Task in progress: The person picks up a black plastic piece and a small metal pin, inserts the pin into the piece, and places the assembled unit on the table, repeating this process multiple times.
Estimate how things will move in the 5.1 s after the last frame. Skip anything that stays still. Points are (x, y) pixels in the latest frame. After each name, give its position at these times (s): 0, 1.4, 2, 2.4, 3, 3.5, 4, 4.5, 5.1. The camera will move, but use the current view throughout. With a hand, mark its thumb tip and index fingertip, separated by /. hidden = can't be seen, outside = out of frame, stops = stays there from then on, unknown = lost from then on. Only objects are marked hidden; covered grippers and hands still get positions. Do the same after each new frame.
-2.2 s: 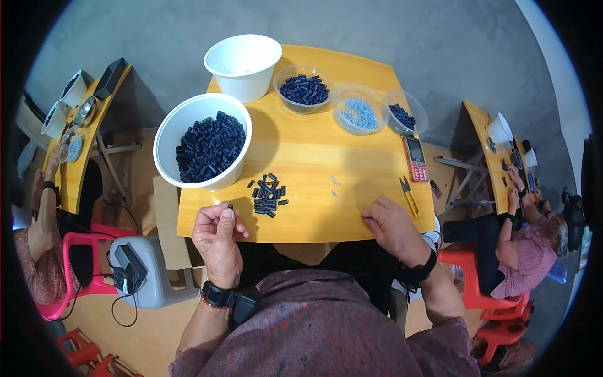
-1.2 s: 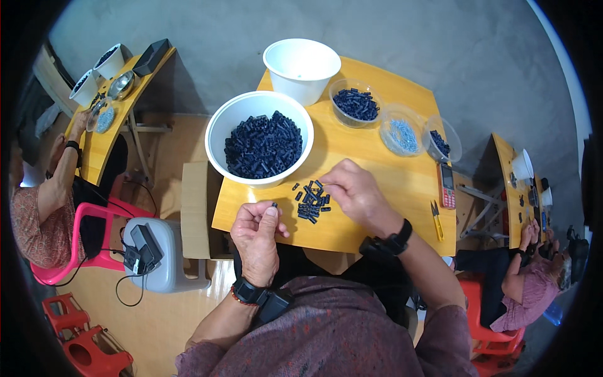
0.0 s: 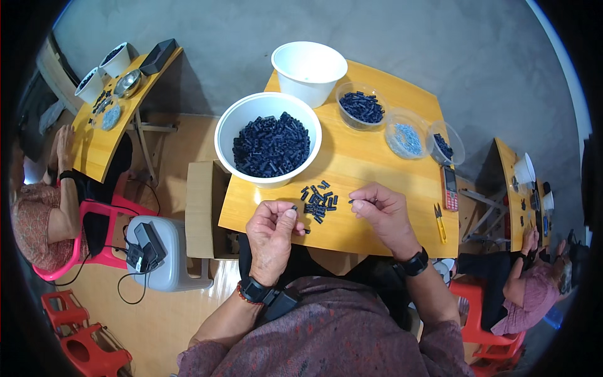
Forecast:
black plastic sleeve: (294, 207) (280, 204) (317, 223) (320, 226) (320, 225) (319, 229) (321, 233) (260, 215) (197, 192)
thin black plastic insert: (351, 201) (315, 219) (325, 218) (326, 220) (325, 222) hidden hidden hidden hidden
left hand: (293, 210)/(292, 207) (279, 205)/(279, 203) (313, 222)/(315, 221) (316, 225)/(318, 225) (317, 225)/(317, 224) (317, 229)/(317, 229) (314, 233)/(319, 232) (320, 238)/(321, 240) (202, 195)/(198, 199)
right hand: (354, 207)/(350, 201) (322, 221)/(319, 216) (334, 221)/(333, 215) (333, 223)/(333, 217) (335, 223)/(334, 219) (331, 230)/(325, 222) (321, 247)/(325, 227) (325, 249)/(329, 240) (339, 182)/(339, 176)

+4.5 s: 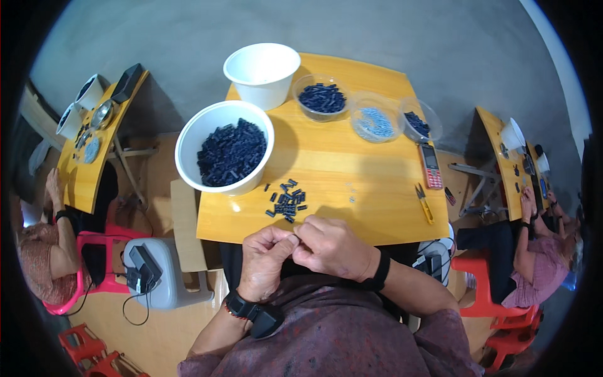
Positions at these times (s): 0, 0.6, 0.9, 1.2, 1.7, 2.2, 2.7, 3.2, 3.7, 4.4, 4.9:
black plastic sleeve: (232, 222) (173, 208) hidden hidden hidden hidden hidden hidden hidden hidden hidden
black plastic sleeve: hidden hidden hidden hidden (305, 224) (301, 230) (297, 235) stops
left hand: (293, 237)/(295, 240) (177, 211)/(175, 215) (192, 216)/(186, 216) (183, 216)/(173, 215) (296, 234)/(293, 216) (311, 247)/(307, 242) (295, 236)/(292, 233) stops
right hand: (299, 248)/(302, 239) (307, 178)/(307, 172) (299, 179)/(298, 177) (307, 183)/(305, 177) (309, 226)/(306, 222) (326, 243)/(322, 233) (362, 192)/(363, 190) (367, 194)/(368, 195) (374, 177)/(370, 173) (360, 185)/(359, 182) (355, 188)/(352, 183)

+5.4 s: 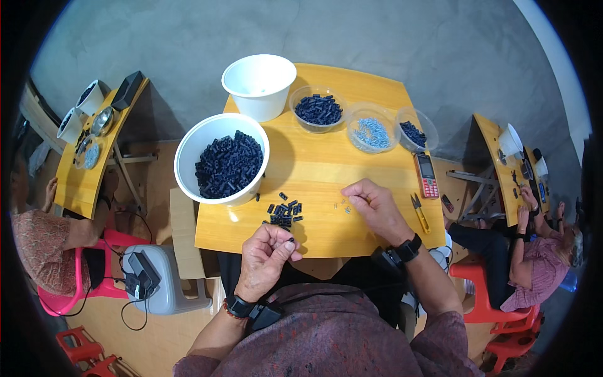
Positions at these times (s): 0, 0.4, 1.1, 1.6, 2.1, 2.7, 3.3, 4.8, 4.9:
black plastic sleeve: (291, 240) (291, 240) (289, 240) (291, 237) (291, 238) (291, 237) (280, 232) (258, 222) (256, 223)
thin black plastic insert: (288, 186) (288, 186) (288, 186) (288, 186) (288, 186) (308, 168) (305, 204) (308, 215) (308, 215)
left hand: (290, 242)/(289, 238) (290, 242)/(289, 238) (288, 243)/(288, 239) (288, 240)/(288, 234) (290, 240)/(289, 236) (289, 239)/(288, 236) (279, 235)/(278, 228) (258, 224)/(256, 220) (258, 224)/(256, 219)
right hand: (353, 201)/(348, 197) (341, 214)/(339, 213) (352, 209)/(348, 205) (308, 228)/(304, 224) (298, 235)/(293, 230) (313, 197)/(309, 185) (312, 206)/(311, 201) (281, 176)/(279, 172) (285, 186)/(284, 180)

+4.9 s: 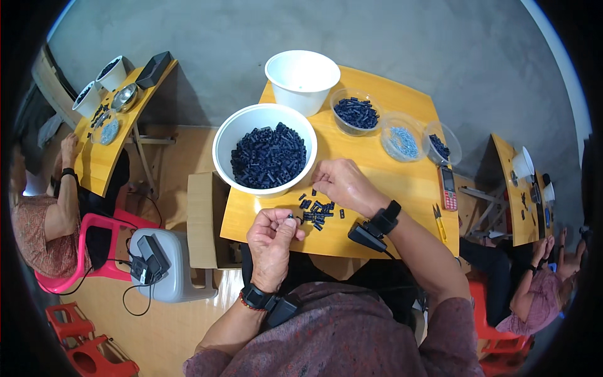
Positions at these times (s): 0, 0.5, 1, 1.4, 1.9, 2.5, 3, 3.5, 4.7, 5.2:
black plastic sleeve: (290, 217) (291, 216) (291, 215) (291, 215) (291, 215) (291, 215) (294, 216) (297, 217) (329, 237) (328, 238)
thin black plastic insert: (342, 214) (342, 214) (342, 214) (342, 214) (341, 210) (340, 206) (343, 208) (346, 207) (334, 232) (332, 235)
right hand: (320, 183)/(318, 177) (317, 189)/(318, 186) (369, 176)/(369, 174) (380, 199)/(381, 196) (360, 198)/(360, 195) (344, 209)/(345, 207) (346, 210)/(345, 206) (350, 210)/(347, 206) (342, 234)/(340, 229) (341, 234)/(339, 231)

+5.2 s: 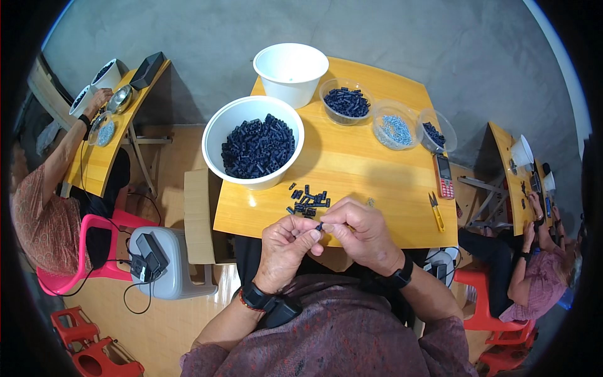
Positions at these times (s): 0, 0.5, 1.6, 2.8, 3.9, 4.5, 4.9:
black plastic sleeve: (318, 228) (325, 233) (328, 239) (186, 200) hidden hidden hidden
black plastic sleeve: hidden hidden hidden hidden (332, 242) (317, 229) (321, 230)
left hand: (317, 232)/(316, 226) (322, 237)/(322, 232) (320, 238)/(323, 236) (193, 202)/(192, 207) (330, 246)/(328, 239) (317, 230)/(313, 230) (319, 233)/(318, 226)
right hand: (331, 224)/(329, 220) (333, 233)/(331, 228) (324, 255)/(324, 231) (347, 192)/(345, 186) (334, 246)/(338, 237) (374, 212)/(373, 208) (363, 222)/(362, 219)

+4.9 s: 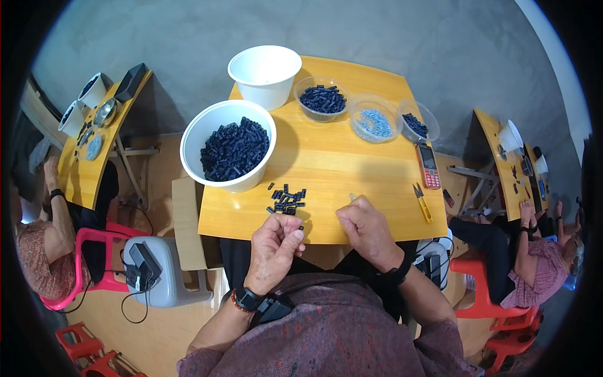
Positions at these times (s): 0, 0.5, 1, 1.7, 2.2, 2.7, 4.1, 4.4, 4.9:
black plastic sleeve: (301, 228) (303, 229) (303, 229) (304, 231) (304, 234) (304, 234) (250, 206) (280, 214) (291, 221)
thin black plastic insert: (270, 186) (270, 186) (270, 186) (270, 186) (270, 186) (270, 186) hidden (287, 202) (293, 217)
left hand: (300, 231)/(298, 225) (302, 232)/(301, 228) (302, 231)/(301, 227) (303, 232)/(303, 230) (303, 234)/(302, 234) (303, 234)/(301, 233) (252, 209)/(248, 208) (278, 217)/(276, 213) (290, 224)/(291, 220)
right hand: (345, 218)/(344, 214) (341, 217)/(343, 216) (315, 225)/(313, 222) (312, 232)/(309, 226) (313, 233)/(310, 230) (314, 236)/(311, 232) (276, 184)/(279, 182) (294, 201)/(293, 196) (301, 216)/(297, 212)

